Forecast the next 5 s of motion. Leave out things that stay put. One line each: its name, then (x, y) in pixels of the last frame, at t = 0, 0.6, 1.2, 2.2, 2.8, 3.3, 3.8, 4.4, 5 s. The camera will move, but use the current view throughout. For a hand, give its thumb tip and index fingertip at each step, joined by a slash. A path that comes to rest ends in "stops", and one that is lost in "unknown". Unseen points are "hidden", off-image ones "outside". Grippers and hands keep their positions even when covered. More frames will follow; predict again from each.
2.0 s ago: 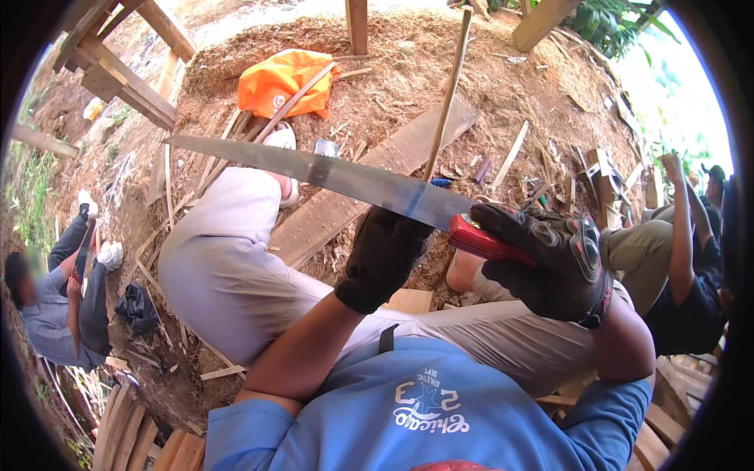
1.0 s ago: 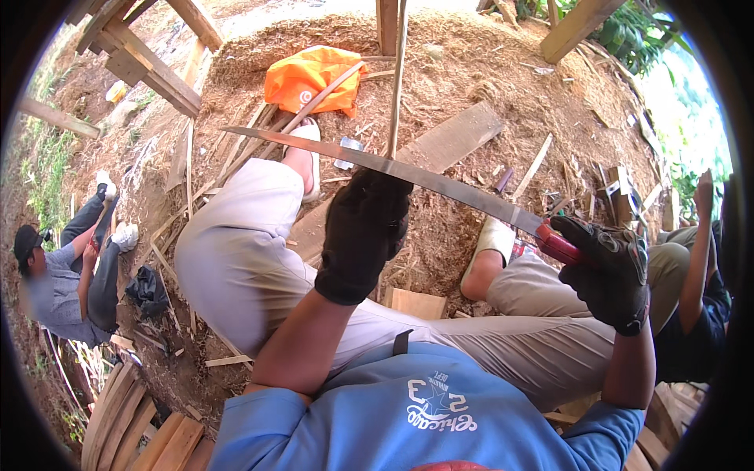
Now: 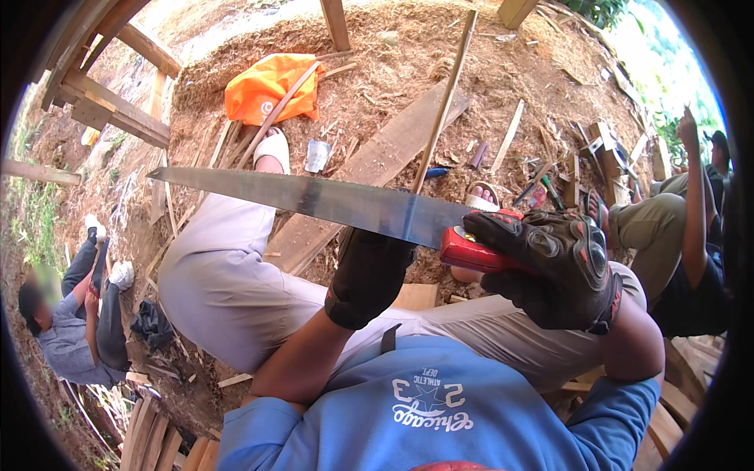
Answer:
hand saw with red handle: (359, 208) (375, 175) (350, 207) (367, 182) (354, 275) (361, 215) (369, 196) (357, 214) (349, 212)
thin wooden stick: (437, 135) (288, 134) (410, 126) (282, 130) (331, 132) (372, 129) (306, 125) (386, 127) (395, 131)
left hand: (410, 237)/(410, 219) (300, 174)/(309, 181) (404, 222)/(401, 198) (293, 171)/(305, 182) (357, 214)/(346, 187) (380, 225)/(370, 205) (325, 190)/(329, 188) (384, 224)/(377, 205) (392, 236)/(386, 206)
right hand: (493, 282)/(471, 223) (538, 263)/(521, 207) (495, 295)/(478, 229) (525, 268)/(510, 208) (506, 330)/(479, 280) (494, 300)/(477, 232) (519, 280)/(498, 215) (492, 294)/(475, 232) (484, 287)/(465, 228)

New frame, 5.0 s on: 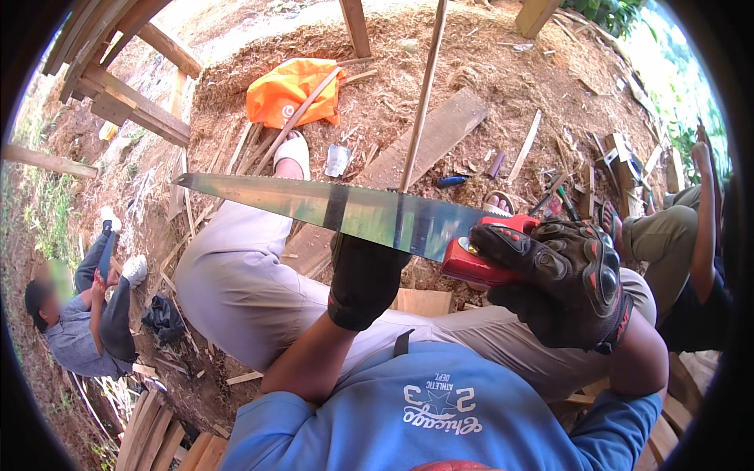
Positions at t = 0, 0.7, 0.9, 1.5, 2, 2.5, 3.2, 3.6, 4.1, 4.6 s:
hand saw with red handle: (371, 217) (375, 262) (372, 218) (369, 214) (461, 141) (530, 102) (544, 195) (541, 213) (468, 210) (468, 210)
thin wooden stick: (416, 139) (373, 139) (403, 136) (413, 138) (263, 163) (421, 187) hidden hidden (360, 85) (371, 58)
thin wooden stick: hidden hidden hidden hidden hidden (328, 114) (328, 114) (333, 113) (389, 49) (379, 15)
left hand: (410, 241)/(406, 212) (369, 189)/(381, 177) (405, 224)/(403, 207) (415, 226)/(418, 228) (267, 168)/(289, 171) (414, 191)/(434, 198) (318, 122)/(313, 121) (319, 120)/(317, 122) (377, 75)/(370, 75) (388, 45)/(404, 44)
right hand: (498, 293)/(482, 235) (515, 343)/(499, 282) (504, 308)/(492, 244) (495, 298)/(479, 236) (570, 244)/(557, 193) (616, 193)/(615, 155) (598, 205)/(596, 190) (606, 231)/(599, 205) (544, 132)/(543, 93) (455, 9)/outside

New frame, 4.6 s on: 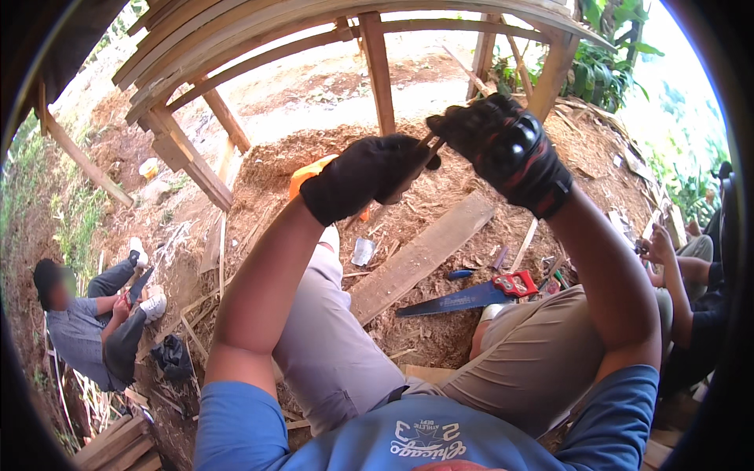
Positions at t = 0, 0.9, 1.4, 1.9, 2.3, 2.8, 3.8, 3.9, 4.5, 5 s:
thin wooden stick: (409, 177) (403, 151) stops
thin wooden stick: (419, 167) (414, 145) (403, 149) (406, 145) (406, 150) (401, 145) stops
left hand: (420, 168)/(430, 166) (395, 112)/(409, 111) (400, 106)/(414, 104) (403, 104)/(415, 100) (405, 102)/(415, 105) (399, 103)/(410, 103) stops
right hand: (462, 144)/(445, 129) (422, 184)/(420, 188) (425, 197)/(414, 198) (425, 197)/(410, 195) (428, 199)/(411, 194) (427, 198)/(409, 195) (419, 191)/(410, 198) (420, 192)/(411, 197) (422, 195)/(408, 196) (427, 200)/(409, 197)

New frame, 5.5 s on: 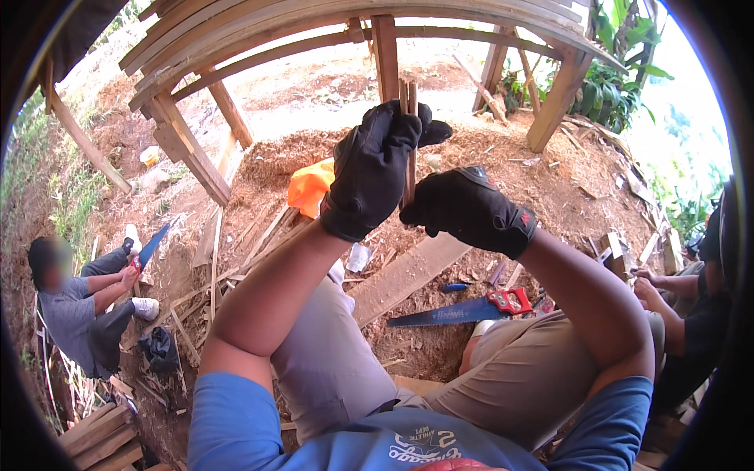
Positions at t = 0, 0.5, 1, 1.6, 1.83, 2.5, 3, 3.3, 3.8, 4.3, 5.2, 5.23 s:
thin wooden stick: (406, 153) (411, 150) (409, 153) (421, 133) (426, 182) (339, 200) (325, 205) (321, 209) (340, 166) (375, 151) (458, 205) (459, 215)
thin wooden stick: (412, 153) (417, 151) (414, 155) (426, 134) (427, 178) (341, 200) (330, 204) (327, 209) (348, 169) (383, 156) hidden hidden
sandpaper sheet: (358, 257) (358, 257) (358, 257) (358, 257) (358, 257) (358, 257) (358, 257) (358, 257) (355, 252) (399, 178) (493, 194) (500, 196)
dark brown sandpaper roll: (497, 272) (497, 272) (497, 272) (497, 272) (497, 272) (497, 272) (489, 257) (485, 249) (495, 267) stops
left hand: (412, 118)/(420, 114) (422, 132)/(432, 125) (417, 132)/(429, 124) (429, 141)/(440, 142) (435, 143)/(439, 146) (354, 149)/(364, 153) (348, 141)/(358, 151) (349, 151)/(356, 159) (346, 162)/(352, 178) (371, 160)/(380, 178) (455, 216)/(449, 227) (447, 228)/(440, 237)
right hand: (417, 216)/(407, 218) (411, 225)/(407, 220) (413, 228)/(410, 227) (416, 212)/(419, 210) (421, 210)/(419, 209) (521, 240)/(520, 239) (490, 266)/(504, 264) (476, 256)/(478, 253) (351, 268)/(353, 267) (418, 176)/(421, 173) (514, 196)/(512, 196) (515, 196)/(513, 198)

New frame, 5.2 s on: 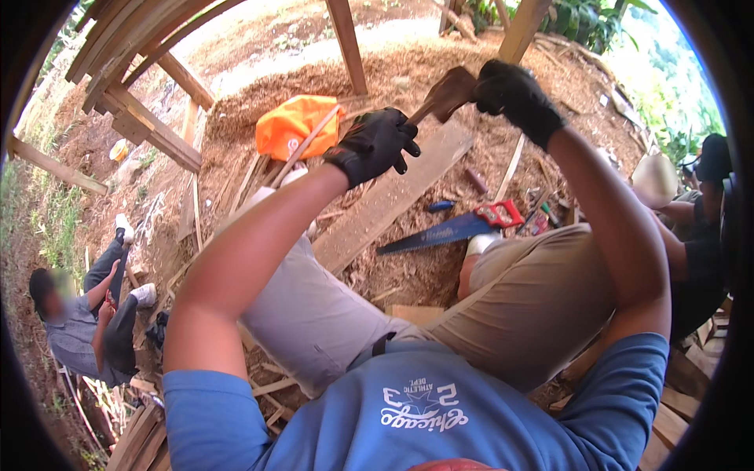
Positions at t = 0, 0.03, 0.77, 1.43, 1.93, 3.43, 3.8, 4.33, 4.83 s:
thin wooden stick: (418, 115) (422, 127) (403, 126) (395, 172) (389, 206) (459, 171) (404, 197) (429, 176) (419, 197)
sandpaper sheet: (450, 93) (460, 96) (463, 76) (335, 196) (433, 176) (373, 201) (369, 201) (379, 198) (380, 199)
left hand: (416, 126)/(412, 139) (411, 142)/(405, 152) (385, 143)/(395, 152) (400, 223)/(414, 232) (390, 220)/(409, 235) (373, 208)/(366, 211) (364, 209)/(361, 215) (375, 207)/(374, 208) (389, 215)/(376, 187)
right hand: (478, 98)/(475, 99) (479, 100)/(477, 101) (485, 82)/(485, 73) (404, 218)/(379, 185) (464, 161)/(457, 147) (436, 195)/(436, 196) (412, 205)/(409, 206) (418, 177)/(410, 181) (394, 199)/(395, 201)

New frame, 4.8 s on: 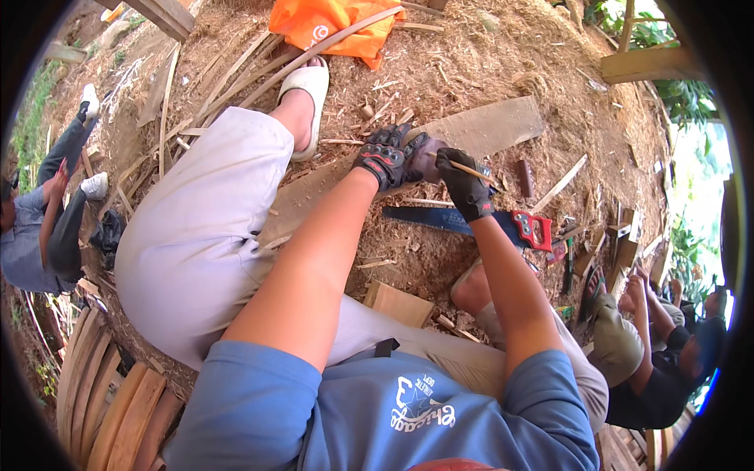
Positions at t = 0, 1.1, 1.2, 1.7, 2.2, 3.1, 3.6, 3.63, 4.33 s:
thin wooden stick: (469, 171) (469, 181) (452, 197) (465, 186) (460, 173) (460, 160) (452, 185) (454, 179) (466, 177)
right hand: (440, 157)/(437, 158) (444, 162)/(439, 159) (435, 174)/(429, 167) (440, 174)/(433, 162) (443, 153)/(441, 158) (438, 155)/(436, 155) (438, 167)/(434, 162) stops

